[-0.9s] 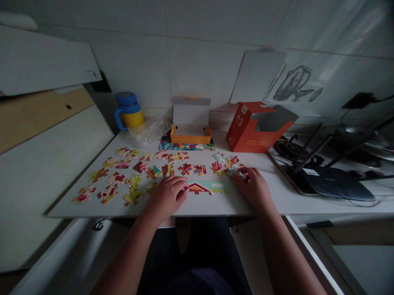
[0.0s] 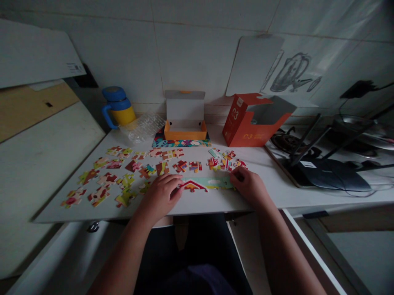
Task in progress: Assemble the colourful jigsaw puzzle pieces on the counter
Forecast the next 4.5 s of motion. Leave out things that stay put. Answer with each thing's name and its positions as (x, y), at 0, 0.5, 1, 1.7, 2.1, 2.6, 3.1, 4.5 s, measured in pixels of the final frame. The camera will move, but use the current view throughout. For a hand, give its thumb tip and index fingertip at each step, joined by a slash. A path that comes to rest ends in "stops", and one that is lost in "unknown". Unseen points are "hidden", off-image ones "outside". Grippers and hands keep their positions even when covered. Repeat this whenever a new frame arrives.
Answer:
mint puzzle piece with white cloud: (214, 153) (214, 153) (214, 153) (215, 151) (213, 151) (240, 168) (242, 184) hidden
left hand: (180, 188)/(183, 186) (179, 187)/(183, 186) (180, 187)/(183, 186) (181, 188)/(183, 187) (182, 189)/(183, 188) (181, 189)/(183, 188) (180, 187)/(183, 187) (175, 179)/(171, 173)
right hand: (232, 177)/(233, 179) (233, 178)/(236, 179) (231, 179)/(231, 179) (211, 154)/(215, 151) (211, 150)/(215, 148) (237, 165)/(239, 163) (243, 177)/(247, 178) (219, 177)/(218, 170)

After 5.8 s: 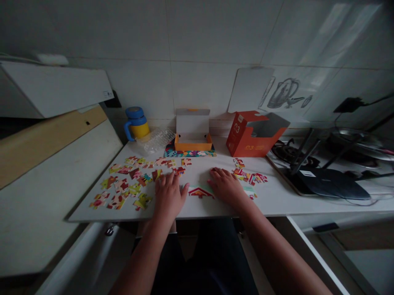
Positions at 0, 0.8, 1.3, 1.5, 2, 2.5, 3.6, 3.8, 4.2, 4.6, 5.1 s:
joined puzzle strip with red roof and mint sky: (207, 192) (212, 191) (205, 183) (203, 178) (202, 172) (207, 173) (207, 173) (207, 173) (207, 173) (202, 171) (198, 168)
red puzzle piece with blue patch: (179, 171) (167, 172) stops
left hand: (187, 185)/(182, 176) (186, 184)/(180, 182) (186, 184)/(181, 181) (186, 184)/(180, 181) (188, 186)/(184, 178) (192, 194)/(191, 197) stops
right hand: (210, 180)/(210, 172) (233, 190)/(231, 180) (223, 188)/(219, 182) (218, 183)/(215, 177) (220, 176)/(217, 173) (221, 186)/(221, 187) (221, 186)/(220, 187) (221, 186)/(220, 187) (224, 181)/(224, 174) (222, 182)/(222, 177) (219, 181)/(217, 179)

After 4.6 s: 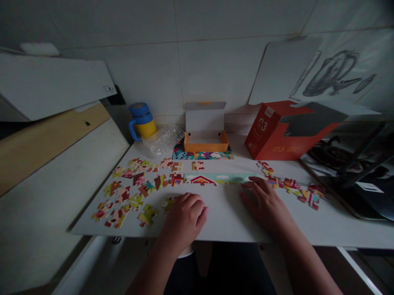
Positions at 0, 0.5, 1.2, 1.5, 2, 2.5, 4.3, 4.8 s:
joined puzzle strip with red roof and mint sky: (218, 179) (215, 179) (215, 179) (215, 179) (215, 179) (215, 179) (227, 168) (217, 165)
orange and cream puzzle piece: (198, 166) (198, 166) (198, 166) (200, 166) (205, 165) (216, 176) hidden (243, 154)
left hand: (205, 209)/(205, 212) (204, 208)/(205, 212) (203, 210)/(205, 208) (203, 209)/(205, 208) (203, 207)/(206, 207) (204, 206)/(206, 207) (196, 176)/(197, 168) (192, 173)/(196, 167)
right hand: (244, 194)/(243, 187) (240, 193)/(237, 189) (201, 171)/(201, 165) (202, 170)/(203, 165) (206, 168)/(205, 166) (219, 182)/(222, 183) unknown

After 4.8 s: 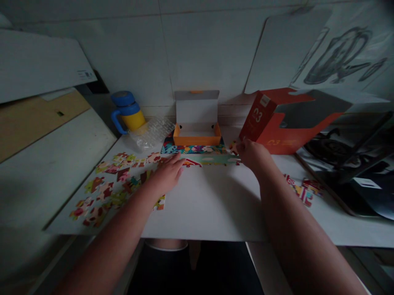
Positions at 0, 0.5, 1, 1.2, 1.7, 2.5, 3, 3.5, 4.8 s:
orange and cream puzzle piece: (235, 147) (217, 151) (215, 150) stops
yellow-green puzzle piece: (159, 202) (159, 202) (159, 202) (159, 202) (159, 202) (164, 208) (211, 163) (234, 164) (239, 169)
left hand: (180, 168)/(185, 161) (180, 165)/(182, 169) (180, 168)/(183, 166) (180, 169)/(183, 165) (175, 164)/(181, 165) (170, 155)/(172, 156) (171, 159)/(174, 159) (173, 161)/(175, 161) (173, 164)/(177, 165)
right hand: (239, 146)/(240, 150) (221, 150)/(221, 153) (219, 151)/(219, 151) (219, 151)/(219, 148) (218, 153)/(217, 148) (174, 214)/(174, 201) (215, 163)/(217, 163) (237, 164)/(241, 164) (238, 164)/(243, 161)

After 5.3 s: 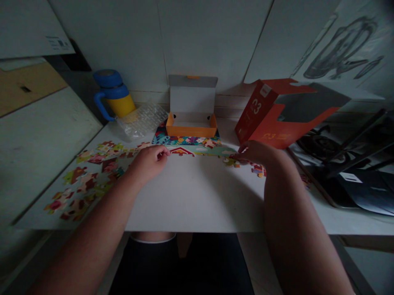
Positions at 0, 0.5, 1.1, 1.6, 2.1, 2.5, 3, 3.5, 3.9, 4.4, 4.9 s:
orange and cream puzzle piece: (209, 143) (209, 143) (209, 143) (209, 143) (209, 143) (209, 144) (208, 152) (209, 155) (206, 156) stops
left hand: (165, 155)/(169, 156) (165, 155)/(169, 156) (165, 156)/(169, 157) (164, 156)/(169, 157) (164, 156)/(168, 157) (164, 155)/(169, 156) (159, 149)/(160, 150) (153, 142)/(153, 147) (163, 151)/(157, 161) (166, 153)/(159, 163) (158, 150)/(154, 158)
right hand: (234, 158)/(238, 157) (229, 157)/(232, 154) (229, 159)/(231, 154) (234, 159)/(233, 157) (230, 151)/(231, 152) (209, 149)/(211, 144) (207, 157)/(212, 152) (208, 159)/(212, 155) (207, 162)/(206, 154) (206, 161)/(211, 154) (207, 164)/(213, 162)

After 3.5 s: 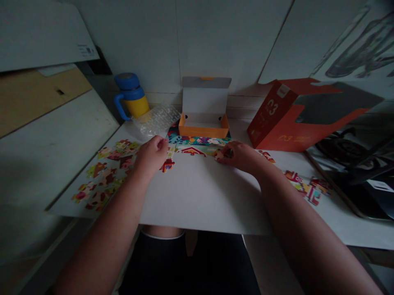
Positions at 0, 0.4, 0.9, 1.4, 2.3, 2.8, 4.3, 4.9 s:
red puzzle piece with blue patch: (167, 166) (167, 166) (167, 166) (167, 166) (175, 184) (177, 194) (179, 181) (179, 181)
left hand: (166, 141)/(166, 146) (176, 150)/(170, 159) (179, 152)/(172, 161) (171, 148)/(167, 157) (185, 174)/(176, 175) (183, 188)/(172, 184) (119, 183)/(114, 192) (79, 204)/(76, 210)

